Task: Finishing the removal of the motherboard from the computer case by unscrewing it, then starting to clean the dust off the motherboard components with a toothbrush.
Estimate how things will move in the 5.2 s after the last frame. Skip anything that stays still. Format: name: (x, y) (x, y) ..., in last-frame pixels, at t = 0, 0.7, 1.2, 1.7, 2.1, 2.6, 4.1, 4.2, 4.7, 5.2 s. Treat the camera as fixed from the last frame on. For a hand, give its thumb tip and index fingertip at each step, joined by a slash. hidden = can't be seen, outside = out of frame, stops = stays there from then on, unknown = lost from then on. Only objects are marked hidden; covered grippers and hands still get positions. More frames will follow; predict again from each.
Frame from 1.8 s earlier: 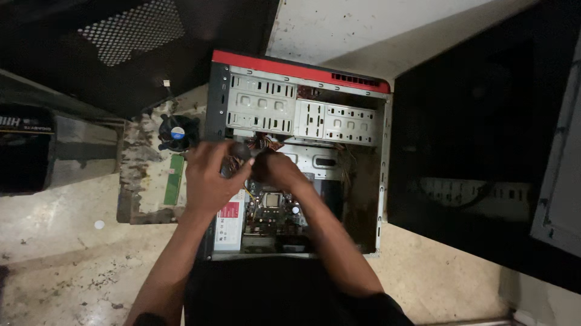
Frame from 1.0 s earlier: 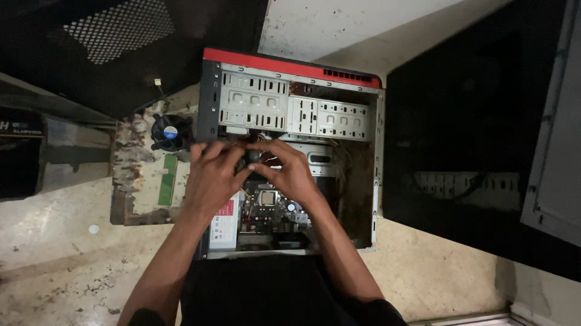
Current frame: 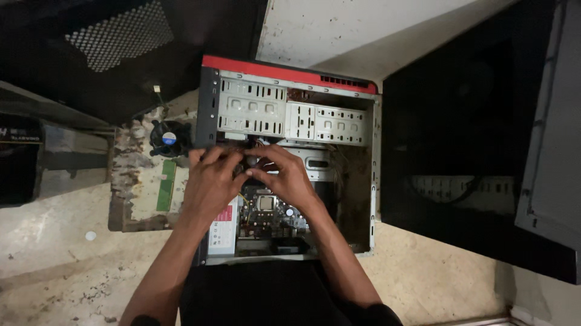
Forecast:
black-handled screwdriver: (251, 162) (250, 165) (247, 163) (250, 167) (250, 168) (250, 168) (243, 152) stops
left hand: (248, 171)/(242, 158) (246, 173)/(243, 157) (247, 173)/(243, 162) (248, 174)/(246, 158) (244, 174)/(241, 164) (244, 175)/(242, 163) (248, 159)/(233, 151) (251, 160)/(233, 151) (248, 165)/(233, 155) (249, 159)/(233, 151)
right hand: (248, 172)/(248, 150) (249, 172)/(248, 155) (245, 172)/(249, 158) (251, 170)/(245, 160) (250, 172)/(245, 161) (250, 175)/(246, 164) (247, 166)/(251, 175) (248, 165)/(252, 174) (241, 171)/(249, 170) (245, 168)/(253, 173)

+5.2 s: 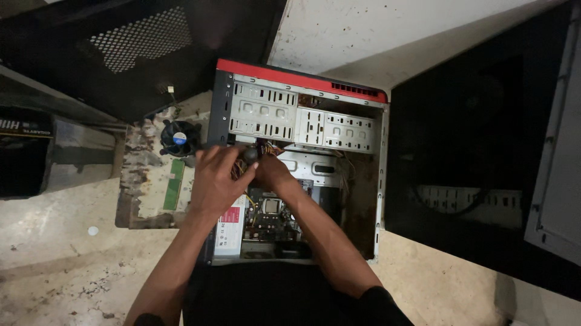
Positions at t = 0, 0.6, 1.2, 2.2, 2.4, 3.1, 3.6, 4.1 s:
right hand: (252, 170)/(260, 176) (252, 176)/(258, 176) (253, 175)/(259, 179) (250, 174)/(256, 174) (250, 173)/(256, 177) (251, 181)/(252, 178) (256, 174)/(257, 181) (262, 183)/(258, 174)

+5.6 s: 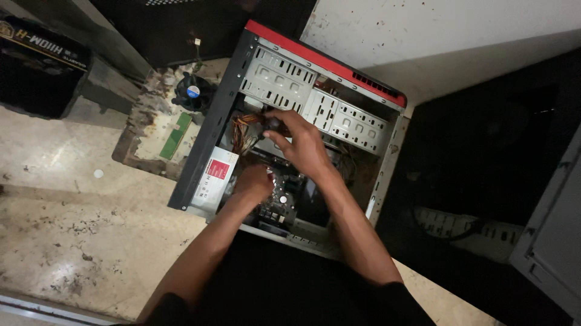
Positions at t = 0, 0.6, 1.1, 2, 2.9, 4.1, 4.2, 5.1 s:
black-handled screwdriver: (271, 126) (268, 127) (265, 130) (262, 135) stops
left hand: (273, 177)/(267, 182) (259, 173)/(252, 171) (261, 183)/(251, 175) (258, 171)/(253, 174) (255, 174)/(250, 176) (262, 174)/(258, 176) (259, 172)/(253, 173) (263, 163)/(250, 152)
right hand: (264, 133)/(267, 113) (264, 135)/(265, 114) (265, 134)/(265, 115) (263, 139)/(264, 119) (264, 136)/(262, 114) (259, 139)/(257, 118) (258, 138)/(256, 121) (266, 139)/(267, 120)

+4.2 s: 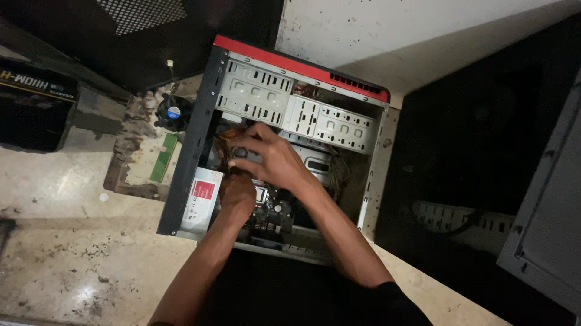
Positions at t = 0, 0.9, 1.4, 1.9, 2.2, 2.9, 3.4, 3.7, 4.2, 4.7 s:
black-handled screwdriver: (241, 153) (239, 150) (243, 146) (244, 143) (281, 145) (339, 195) (346, 202) (344, 201) (336, 201) (335, 202)
left hand: (250, 185)/(245, 186) (253, 176)/(239, 166) (245, 175)/(244, 176) (249, 175)/(243, 174) (252, 169)/(239, 158) (241, 154)/(239, 155) (241, 155)/(238, 156) (251, 165)/(248, 160) (249, 158)/(249, 162) (258, 158)/(257, 164)
right hand: (233, 160)/(229, 143) (241, 160)/(239, 141) (243, 152)/(235, 138) (248, 147)/(236, 132) (281, 149)/(275, 130) (337, 199)/(338, 182) (342, 209)/(344, 189) (339, 207)/(343, 188) (334, 205)/(335, 188) (333, 208)/(334, 191)

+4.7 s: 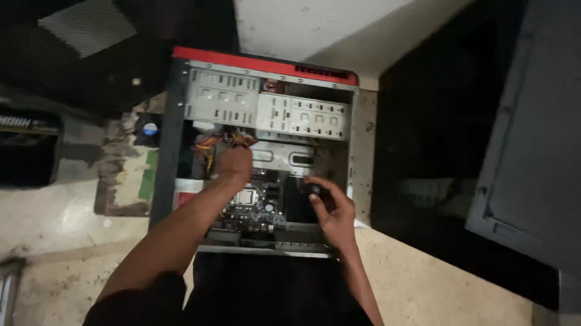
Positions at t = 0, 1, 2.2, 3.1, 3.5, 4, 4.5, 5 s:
black-handled screwdriver: (313, 189) (258, 191) (283, 182) (285, 184) (285, 185) (283, 185) (298, 173) (285, 210)
left hand: (242, 159)/(242, 165) (114, 162)/(112, 162) (138, 147)/(134, 133) (167, 144)/(168, 143) (169, 145)/(170, 143) (173, 145)/(175, 144) stops
right hand: (312, 196)/(310, 179) (246, 198)/(250, 185) (274, 194)/(288, 195) (277, 200)/(281, 190) (273, 197)/(279, 191) (273, 191)/(279, 187) (287, 169)/(293, 172) (281, 220)/(287, 203)

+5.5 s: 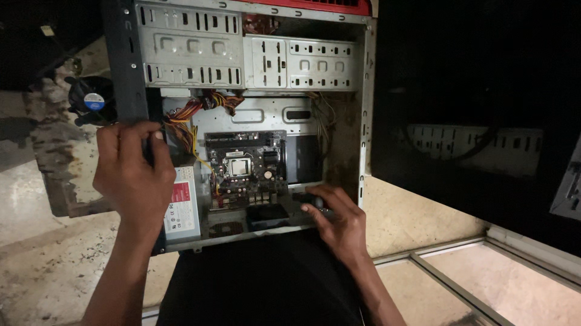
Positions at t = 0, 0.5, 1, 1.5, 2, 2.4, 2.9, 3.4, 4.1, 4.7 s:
black-handled screwdriver: (307, 199) (303, 208) (304, 211) (304, 214) (294, 210) (288, 213) (285, 208) (281, 204) (284, 196) (286, 186)
left hand: (152, 134)/(156, 128) (154, 134)/(156, 128) (152, 134)/(155, 127) (154, 134)/(155, 128) (236, 176)/(236, 168) (285, 213)/(306, 204) (286, 211)/(293, 211) (284, 211)/(294, 197) (297, 203)/(302, 187) (300, 195)/(298, 175)
right hand: (304, 207)/(307, 191) (298, 221)/(301, 200) (300, 221)/(303, 203) (300, 224)/(301, 205) (293, 221)/(298, 203) (292, 222)/(292, 212) (284, 206)/(307, 215) (288, 222)/(287, 209) (289, 207)/(293, 199) (298, 199)/(297, 180)

